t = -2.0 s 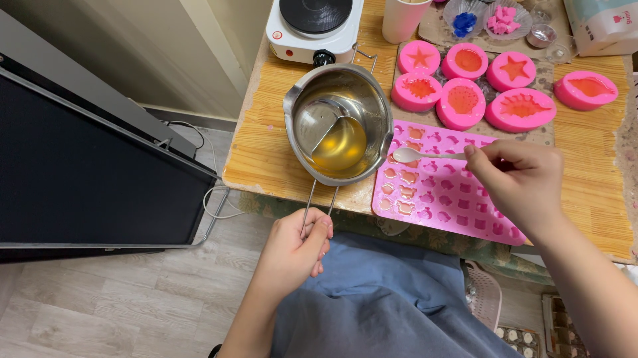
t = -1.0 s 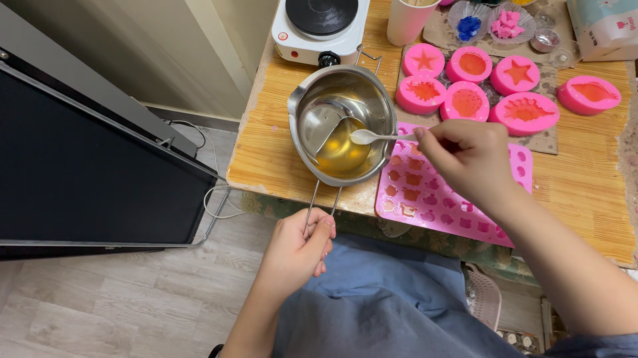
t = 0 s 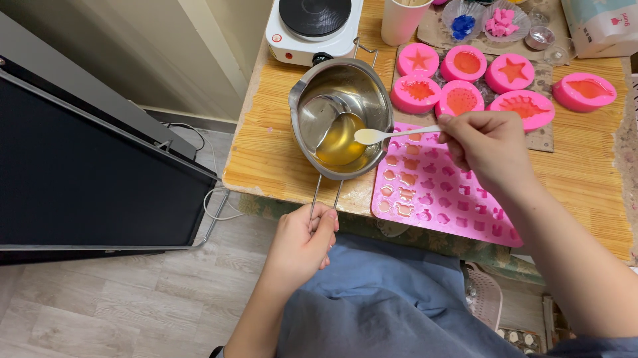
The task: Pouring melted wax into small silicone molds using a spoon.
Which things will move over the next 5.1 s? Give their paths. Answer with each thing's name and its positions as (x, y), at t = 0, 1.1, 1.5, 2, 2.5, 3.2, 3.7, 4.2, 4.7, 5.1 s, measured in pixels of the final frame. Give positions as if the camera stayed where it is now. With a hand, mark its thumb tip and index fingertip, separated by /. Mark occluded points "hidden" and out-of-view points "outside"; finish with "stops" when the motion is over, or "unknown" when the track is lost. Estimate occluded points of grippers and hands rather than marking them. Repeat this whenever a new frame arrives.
white plastic spoon: (399, 133) (435, 141) (429, 145) (441, 148) (390, 136) (395, 136) (441, 139) (437, 141) (438, 134) (433, 133)
right hand: (445, 119)/(445, 141) (472, 128)/(471, 144) (454, 140)/(461, 150) (469, 144)/(482, 158) (418, 130)/(427, 139) (439, 118)/(440, 142) (486, 125)/(485, 146) (476, 129)/(474, 145) (481, 121)/(478, 141) (466, 128)/(469, 139)

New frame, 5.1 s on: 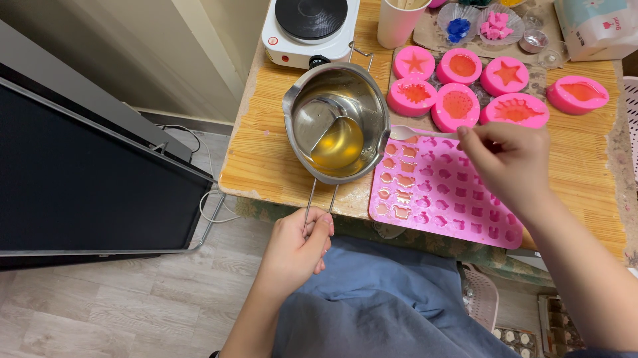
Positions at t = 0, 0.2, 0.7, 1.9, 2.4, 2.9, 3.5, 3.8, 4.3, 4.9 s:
white plastic spoon: (429, 134) (428, 139) (441, 152) (439, 148) (433, 138) (440, 127) (372, 152) (382, 148) (429, 134) (435, 134)
right hand: (462, 130)/(465, 140) (457, 142)/(463, 150) (482, 156)/(486, 158) (483, 151)/(485, 153) (474, 142)/(477, 146) (488, 130)/(482, 147) (409, 140)/(410, 158) (425, 134)/(424, 155) (480, 121)/(477, 144) (479, 122)/(475, 145)

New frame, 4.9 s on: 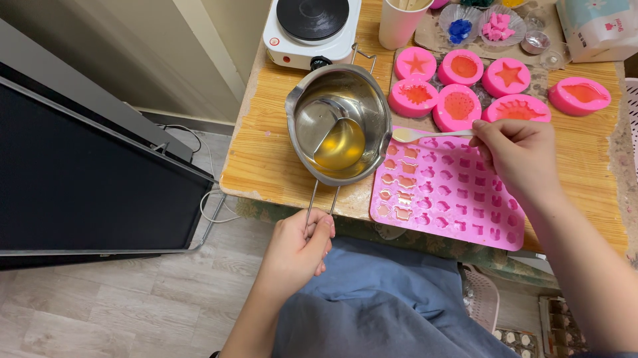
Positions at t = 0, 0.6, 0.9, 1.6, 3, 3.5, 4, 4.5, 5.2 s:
stainless steel melting pot: (339, 124) (338, 125) (338, 125) (340, 129) (370, 148) (358, 144) (351, 141) (352, 142) (357, 145)
white plastic spoon: (436, 134) (434, 133) (434, 133) (467, 141) (406, 178) (454, 194) (464, 213) (465, 212) (478, 209)
left hand: (330, 221)/(330, 235) (328, 221)/(330, 236) (330, 220)/(330, 236) (330, 225)/(332, 238) (352, 246)/(349, 263) (345, 242)/(343, 258) (339, 241)/(338, 255) (339, 242)/(338, 257) (342, 244)/(341, 261)
right hand: (479, 122)/(475, 145) (476, 120)/(472, 140) (472, 122)/(469, 140) (520, 140)/(511, 161) (453, 170)/(447, 192) (509, 193)/(503, 212) (513, 215)/(506, 229) (507, 218)/(510, 229) (530, 221)/(537, 233)

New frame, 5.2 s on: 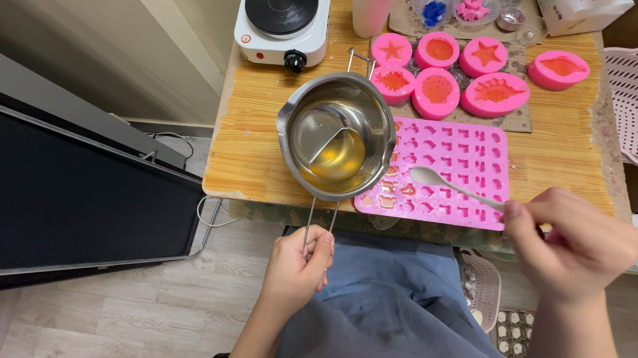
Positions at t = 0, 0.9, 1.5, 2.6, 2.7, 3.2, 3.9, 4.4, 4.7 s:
stainless steel melting pot: (337, 136) (356, 142) (339, 135) (331, 131) (331, 132) (333, 133) (344, 137) (359, 142) (361, 143)
white plastic spoon: (461, 190) (395, 173) (449, 178) (455, 200) (453, 204) (448, 216) (434, 177) (397, 171) (392, 176)
left hand: (330, 236)/(330, 254) (342, 243)/(338, 260) (331, 238)/(330, 254) (326, 234)/(325, 251) (326, 233)/(325, 251) (327, 234)/(328, 250) (333, 239)/(332, 254) (341, 244)/(339, 258) (342, 245)/(339, 260)
right hand: (512, 197)/(520, 209) (441, 161)/(436, 182) (510, 171)/(505, 186) (504, 196)/(499, 212) (501, 203)/(498, 216) (485, 223)/(492, 229) (484, 183)/(488, 196) (436, 168)/(436, 180) (437, 163)/(436, 182)

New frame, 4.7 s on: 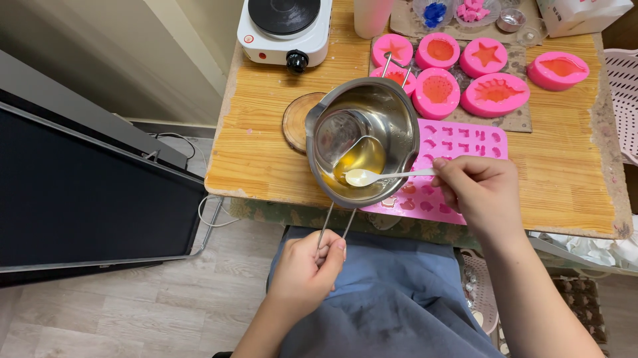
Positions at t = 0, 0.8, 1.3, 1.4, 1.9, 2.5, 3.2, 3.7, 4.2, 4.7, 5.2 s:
stainless steel melting pot: (362, 142) (333, 129) (335, 130) (335, 130) (335, 131) (336, 132) (336, 131) (336, 133) (350, 135) (361, 138) (360, 138)
white plastic spoon: (393, 175) (450, 195) (452, 206) (452, 206) (452, 208) (453, 208) (454, 204) (457, 200) (420, 154) (395, 161) (397, 159)
left hand: (343, 244)/(340, 259) (326, 234)/(325, 250) (327, 234)/(326, 248) (326, 233)/(326, 249) (326, 234)/(325, 250) (326, 234)/(326, 250) (326, 235)/(326, 250) (327, 236)/(326, 250) (335, 237)/(333, 254) (342, 240)/(338, 256) (342, 239)/(339, 256)
right hand: (438, 162)/(437, 181) (504, 191)/(500, 203) (501, 204)/(499, 215) (501, 205)/(499, 215) (500, 207)/(500, 219) (501, 210)/(504, 225) (504, 212)/(505, 222) (509, 213)/(506, 218) (470, 164)/(467, 175) (435, 158)/(435, 169) (445, 149)/(442, 169)

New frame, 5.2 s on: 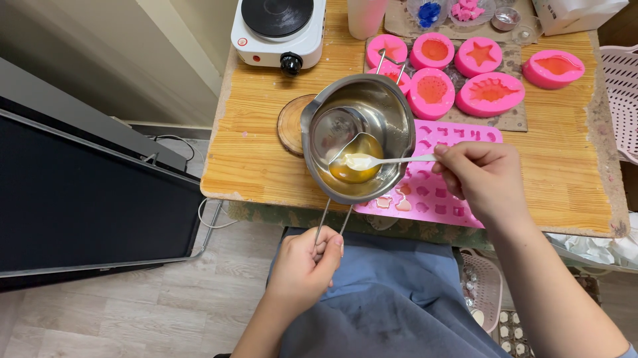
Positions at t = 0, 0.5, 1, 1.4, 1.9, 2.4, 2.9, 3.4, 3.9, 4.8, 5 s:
stainless steel melting pot: (357, 139) (333, 131) (320, 126) (322, 127) (324, 128) (326, 130) (345, 135) (360, 140) (356, 138) (327, 128) (327, 128)
white plastic spoon: (394, 160) (434, 156) (447, 173) (448, 174) (444, 181) (446, 184) (410, 160) (391, 168) (405, 163) (445, 175) (445, 176)
left hand: (340, 240)/(337, 257) (324, 235)/(324, 248) (315, 230)/(316, 243) (317, 230)/(316, 245) (318, 231)/(318, 246) (319, 233)/(318, 247) (330, 238)/(329, 250) (338, 241)/(336, 254) (336, 241)/(335, 256) (317, 234)/(317, 245) (317, 233)/(318, 246)
right hand: (441, 150)/(439, 169) (491, 148)/(485, 164) (497, 169)/(491, 181) (495, 175)/(491, 187) (486, 191)/(488, 197) (490, 199)/(494, 202) (450, 172)/(456, 178) (434, 159)/(431, 176) (457, 153)/(452, 171) (494, 175)/(488, 188) (491, 179)/(487, 193)

